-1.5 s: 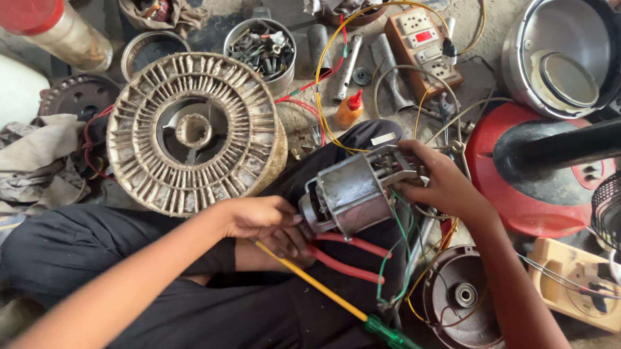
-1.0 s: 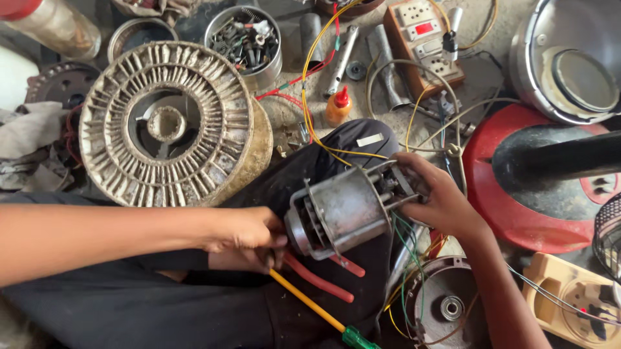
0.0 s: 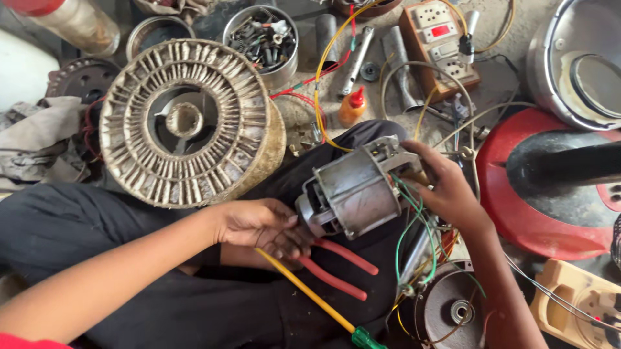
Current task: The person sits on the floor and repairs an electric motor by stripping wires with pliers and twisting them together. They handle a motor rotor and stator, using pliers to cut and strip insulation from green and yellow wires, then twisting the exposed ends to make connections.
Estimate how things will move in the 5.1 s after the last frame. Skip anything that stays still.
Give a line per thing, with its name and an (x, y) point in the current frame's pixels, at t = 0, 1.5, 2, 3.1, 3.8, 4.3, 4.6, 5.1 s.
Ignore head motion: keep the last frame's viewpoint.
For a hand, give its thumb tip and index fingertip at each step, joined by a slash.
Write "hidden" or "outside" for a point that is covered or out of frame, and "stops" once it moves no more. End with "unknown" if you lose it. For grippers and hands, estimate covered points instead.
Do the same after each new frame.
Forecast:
grey metal electric motor with wire leads: (355, 191) (346, 197) (347, 187) (344, 185) (338, 203) (339, 189) (361, 202) (361, 188)
small folded piece of sandpaper: (417, 180) (412, 182) (417, 185) (411, 171) (419, 184) (410, 167) (432, 189) (429, 181)
left hand: (295, 220)/(310, 238) (293, 238)/(299, 250) (280, 225)/(282, 212) (271, 225)/(277, 207) (285, 236)/(295, 239) (292, 205)/(291, 192) (299, 236)/(306, 251) (280, 220)/(285, 197)
right hand: (409, 183)/(405, 143) (388, 180)/(400, 152) (399, 183)/(410, 155) (387, 174)/(404, 150) (390, 187)/(409, 162) (396, 175)/(409, 159) (402, 189)/(415, 165) (403, 175)/(426, 169)

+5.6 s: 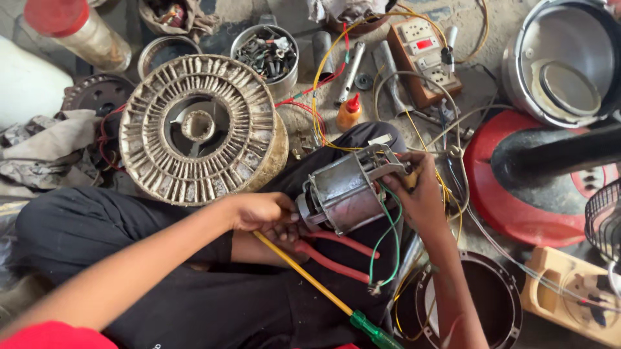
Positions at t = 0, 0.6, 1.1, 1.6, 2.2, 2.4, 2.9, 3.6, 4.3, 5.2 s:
grey metal electric motor with wire leads: (349, 192) (349, 192) (347, 186) (344, 186) (340, 180) (337, 175) (274, 121) (154, 97) (161, 116) (140, 92)
left hand: (295, 221)/(308, 232) (294, 215)/(296, 221) (295, 208)/(301, 218) (296, 206)/(301, 215) (294, 210)/(303, 213) (291, 199)/(301, 205) (267, 182)/(279, 179) (173, 117)/(172, 115) (165, 118)/(169, 116) (115, 250)/(123, 236)
right hand: (384, 175)/(404, 157) (394, 181)/(409, 164) (398, 191)/(410, 156) (461, 165)/(471, 165) (378, 202)/(358, 134) (378, 191)/(360, 132) (265, 108)/(209, 2) (127, 94)/(62, 11) (97, 101)/(45, 4) (282, 171)/(280, 154)

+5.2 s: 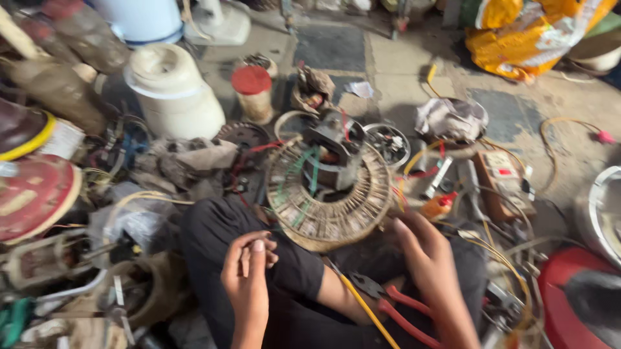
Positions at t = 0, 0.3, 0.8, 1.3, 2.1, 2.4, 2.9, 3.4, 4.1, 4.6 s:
small red-handled wire stripper: hidden hidden hidden (475, 301) outside (444, 271) (408, 281) (424, 281) (438, 154) (434, 146)
left hand: (258, 242)/(263, 234) (318, 227)/(324, 217) (360, 172)/(381, 173) (372, 164)/(395, 162) (347, 154)/(370, 148) (358, 161)/(377, 157) (371, 151)/(380, 155) (421, 132)/(419, 130) (423, 111)/(420, 106) (423, 113)/(421, 108)
right hand: (399, 225)/(393, 214) (390, 173)/(376, 176) (390, 194)/(385, 210) (499, 342)/(513, 346) outside (475, 289)/(468, 272) (413, 301)/(428, 269) (434, 298)/(435, 275) (434, 160)/(460, 129) (429, 160)/(455, 123)

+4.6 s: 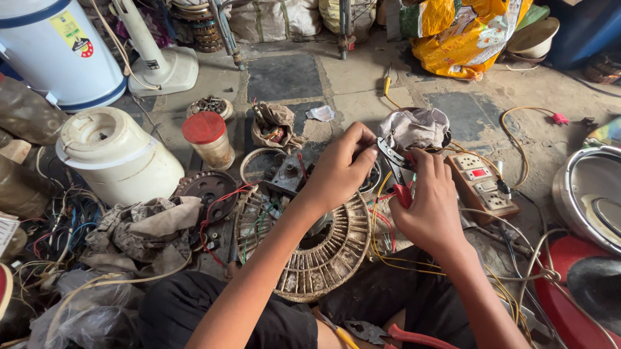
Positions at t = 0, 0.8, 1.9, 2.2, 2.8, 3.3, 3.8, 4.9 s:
small red-handled wire stripper: (399, 174) (404, 182) (424, 246) (407, 189) (404, 179) (402, 181) (425, 184) (404, 322)
left hand: (376, 150)/(374, 144) (395, 176)/(366, 167) (373, 146)/(369, 148) (377, 148)/(371, 147) (378, 157)/(374, 156) (377, 163)/(374, 162) (377, 157)/(378, 160) outside/(238, 316)
right hand: (397, 197)/(414, 152) (401, 209)/(398, 174) (424, 275)/(433, 236) (407, 210)/(420, 157) (401, 204)/(413, 148) (400, 206)/(411, 150) (410, 204)/(415, 165) outside/(381, 316)

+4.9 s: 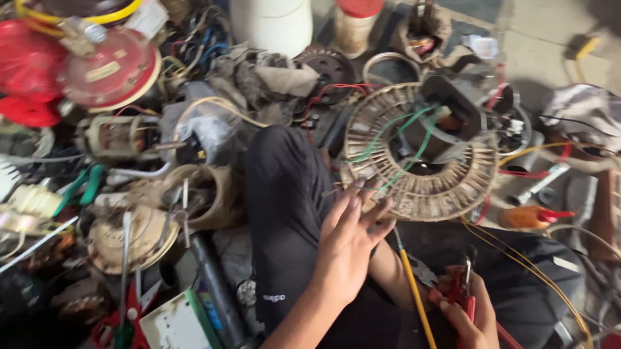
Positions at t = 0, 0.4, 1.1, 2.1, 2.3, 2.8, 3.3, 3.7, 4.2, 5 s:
small red-handled wire stripper: (465, 289) (457, 302) (500, 259) (532, 241) (540, 247) (500, 296) (475, 282) stops
small folded piece of sandpaper: hidden hidden hidden hidden hidden hidden outside outside (586, 225) (594, 221)
left hand: (350, 203)/(363, 184) (395, 176)/(396, 162) (480, 173)/(482, 169) (525, 186)/(539, 178) (534, 188)/(553, 177) (532, 184)/(539, 179) (479, 182)/(478, 166) (485, 175)/(513, 175) (537, 211)/(574, 202) (538, 199)/(566, 189)
right hand: (444, 305)/(450, 271) (440, 312)/(455, 277) (480, 279)/(515, 223) (504, 258)/(530, 208) (507, 266)/(531, 218) (503, 315)/(533, 299) outside outside (578, 230)/(603, 202) (587, 230)/(620, 205)

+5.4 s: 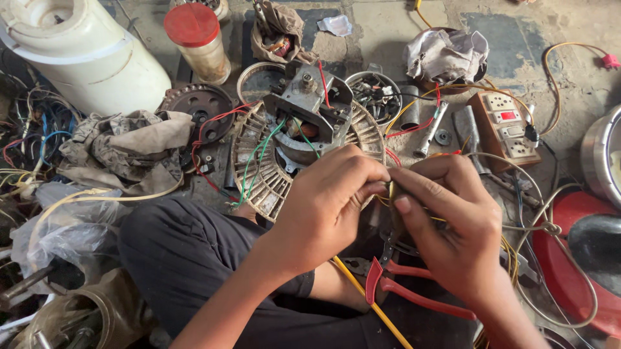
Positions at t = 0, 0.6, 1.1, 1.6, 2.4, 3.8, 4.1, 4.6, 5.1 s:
small folded piece of sandpaper: (400, 202) (399, 197) (404, 215) (450, 266) (390, 191) (490, 211) (488, 226) (421, 290) (329, 333)
left hand: (376, 186)/(378, 178) (383, 186)/(381, 173) (360, 202)/(375, 189) (365, 194)/(356, 188) (355, 196)/(347, 187) (346, 196)/(349, 183) (341, 249)/(317, 217) (217, 259)/(197, 250) (244, 234)/(249, 230)
right hand: (398, 197)/(396, 167) (416, 187)/(421, 180) (402, 196)/(403, 189) (474, 253)/(461, 239) (403, 179)/(399, 159) (502, 221)/(487, 197) (507, 235)/(490, 212) (431, 281)/(414, 274) (337, 327)/(316, 320)

